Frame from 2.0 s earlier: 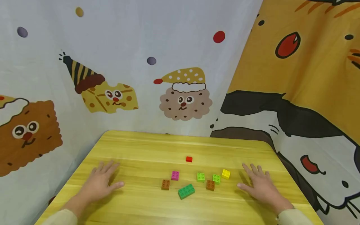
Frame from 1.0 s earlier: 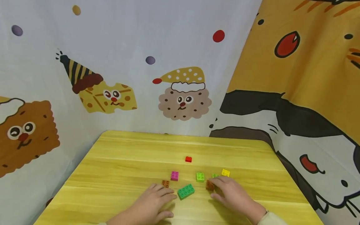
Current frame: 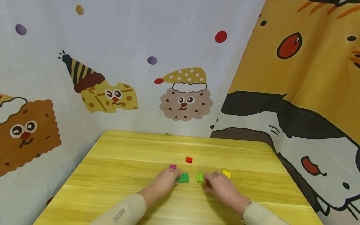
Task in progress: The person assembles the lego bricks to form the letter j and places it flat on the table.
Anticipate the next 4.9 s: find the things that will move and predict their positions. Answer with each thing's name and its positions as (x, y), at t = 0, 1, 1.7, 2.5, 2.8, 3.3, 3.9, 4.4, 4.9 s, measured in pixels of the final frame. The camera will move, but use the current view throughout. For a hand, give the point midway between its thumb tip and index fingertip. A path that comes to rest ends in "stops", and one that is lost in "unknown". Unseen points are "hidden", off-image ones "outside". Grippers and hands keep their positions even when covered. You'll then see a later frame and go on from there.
brown square lego brick: (208, 183) (191, 175) (190, 174) (190, 177) (191, 178) stops
brown square lego brick: (165, 184) (165, 184) (165, 184) (165, 184) (165, 184) (169, 179) (179, 176) stops
left hand: (180, 183) (181, 182) (182, 181) (180, 181) (172, 183) (172, 181) (181, 180) stops
right hand: (205, 187) (186, 179) (186, 177) (187, 176) (189, 176) stops

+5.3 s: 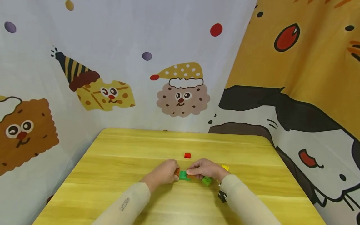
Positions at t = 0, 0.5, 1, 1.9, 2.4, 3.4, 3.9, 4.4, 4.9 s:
lime green square lego brick: (207, 181) (207, 181) (207, 181) (207, 181) (207, 181) (207, 178) (198, 168) (192, 172) (190, 173)
right hand: (189, 174) (188, 173) (188, 173) (188, 174) (188, 174) (206, 180) (196, 170) (189, 173) (187, 173)

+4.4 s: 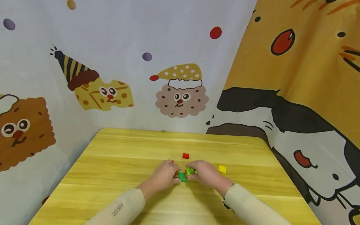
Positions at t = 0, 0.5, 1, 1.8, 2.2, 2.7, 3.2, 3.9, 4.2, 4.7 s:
yellow square lego brick: (222, 169) (222, 169) (222, 169) (222, 169) (221, 169) (220, 164) (191, 167) (190, 168) stops
right hand: (187, 173) (186, 173) (185, 173) (221, 166) (222, 171) (218, 165) (192, 169) (189, 169) stops

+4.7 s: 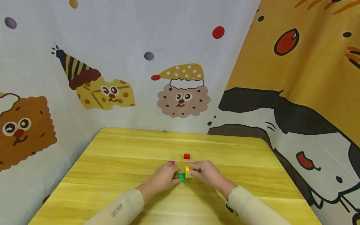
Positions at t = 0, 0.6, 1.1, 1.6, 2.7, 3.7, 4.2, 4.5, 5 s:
lime green square lego brick: hidden hidden hidden hidden (215, 175) (212, 170) (192, 165) (190, 166) (189, 166)
right hand: (188, 170) (189, 172) (189, 171) (188, 172) (221, 175) (212, 171) (193, 165) (190, 166) (190, 164)

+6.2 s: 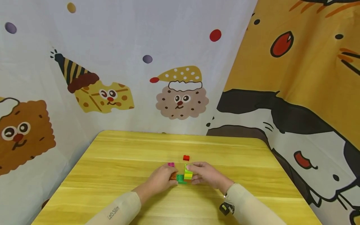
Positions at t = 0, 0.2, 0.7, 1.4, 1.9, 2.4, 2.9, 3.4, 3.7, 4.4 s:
magenta square lego brick: (171, 165) (171, 165) (171, 165) (171, 165) (172, 166) (171, 164) (187, 162) (187, 165) (188, 165) (184, 166)
left hand: (179, 179) (179, 178) (179, 179) (179, 179) (172, 165) (174, 165) (191, 165) (192, 169) (192, 170) (188, 169)
right hand: (189, 167) (189, 168) (189, 168) (191, 171) (190, 171) (190, 172) (190, 172) (189, 172) (189, 172) (184, 174)

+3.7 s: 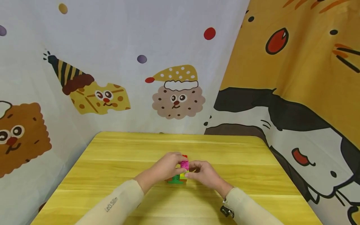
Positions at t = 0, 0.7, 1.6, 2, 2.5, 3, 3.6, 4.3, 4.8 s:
long dark green lego brick: (176, 180) (172, 180) (170, 180) (170, 179) (171, 180) (175, 185) (175, 183) (175, 182) (178, 194)
brown square lego brick: (183, 181) (179, 181) (178, 181) (177, 180) (179, 181) (182, 183) (183, 185) (182, 180) (186, 188)
brown square lego brick: (169, 180) hidden hidden (163, 176) (164, 178) (168, 184) (168, 183) (171, 185) (172, 187)
left hand: (189, 170) (185, 169) (183, 169) (175, 163) (167, 181) (172, 186) (172, 185) (174, 181) (176, 194)

